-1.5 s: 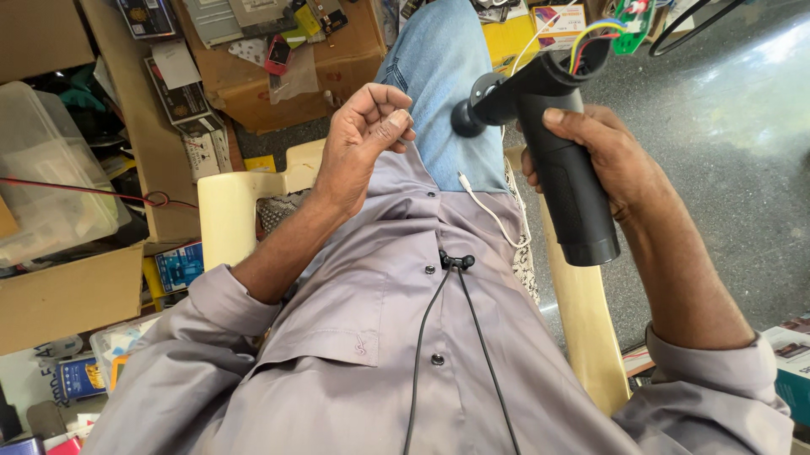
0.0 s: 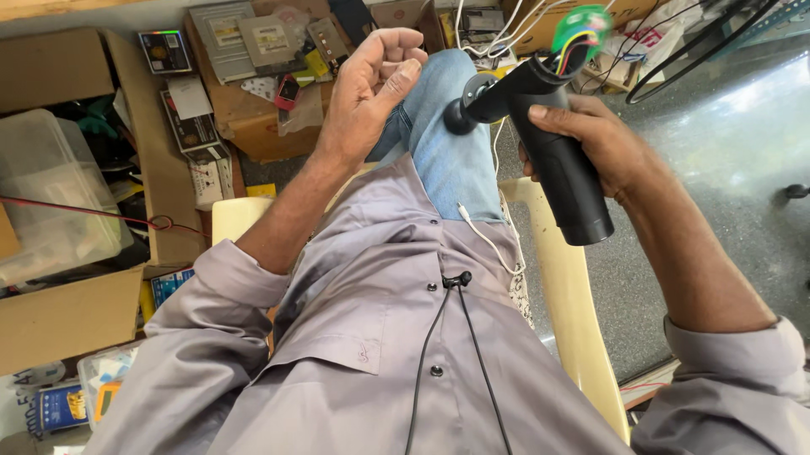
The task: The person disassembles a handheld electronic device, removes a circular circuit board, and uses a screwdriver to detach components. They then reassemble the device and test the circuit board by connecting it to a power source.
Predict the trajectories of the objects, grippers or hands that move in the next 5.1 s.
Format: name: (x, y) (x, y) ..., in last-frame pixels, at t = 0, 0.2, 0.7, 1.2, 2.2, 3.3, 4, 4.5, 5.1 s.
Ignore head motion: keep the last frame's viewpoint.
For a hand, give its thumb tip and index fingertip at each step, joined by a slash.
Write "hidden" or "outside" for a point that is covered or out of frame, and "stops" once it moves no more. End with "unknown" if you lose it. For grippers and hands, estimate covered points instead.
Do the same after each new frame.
black massage gun: (547, 136) (536, 138) (530, 142) (530, 146) (566, 199) (571, 196) (549, 217) (541, 215) (571, 217)
round green circuit board: (581, 33) (605, 18) (568, 24) outside (517, 94) (517, 83) (495, 127) (471, 124) (487, 118)
left hand: (415, 66)/(420, 40) (422, 92)/(423, 68) outside outside (501, 120)/(500, 101) (512, 110)/(533, 36) (487, 153)/(508, 89) (465, 152)/(479, 86) (485, 142)/(498, 68)
right hand: (537, 112)/(526, 123) (519, 120)/(515, 130) (506, 118)/(502, 128) (502, 119)/(507, 136) (532, 177)/(539, 188) (536, 191)/(547, 182) (518, 226)/(526, 204) (504, 220)/(512, 205) (532, 222)/(543, 195)

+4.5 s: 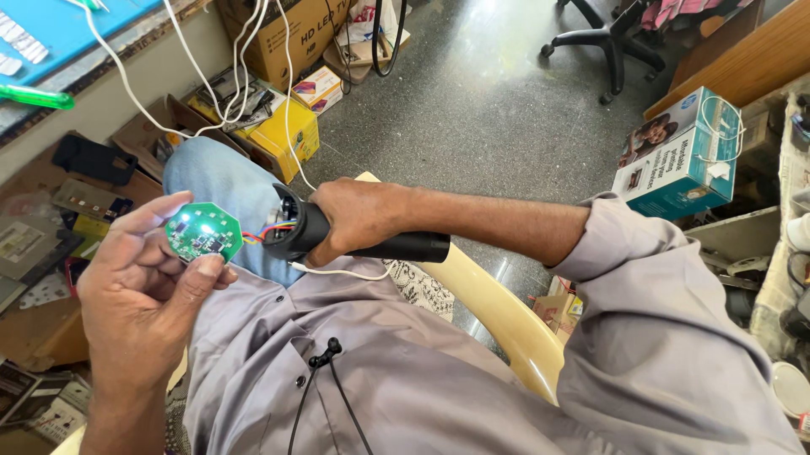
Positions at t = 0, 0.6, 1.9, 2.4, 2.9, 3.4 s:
black massage gun: (344, 238) (357, 227) (257, 177) (340, 229) (329, 235) (327, 231)
round green circuit board: (204, 233) (199, 229) (62, 144) (198, 207) (189, 206) (189, 202)
left hand: (218, 257)/(183, 200) (212, 248)/(172, 186) (77, 179)/(71, 168) (208, 228)/(174, 181) (201, 228)/(167, 187) (200, 226)/(168, 176)
right hand: (315, 267)/(321, 245) (328, 258)/(329, 225) (222, 205)/(247, 186) (308, 257)/(317, 237) (297, 263)/(309, 242) (291, 262)/(303, 242)

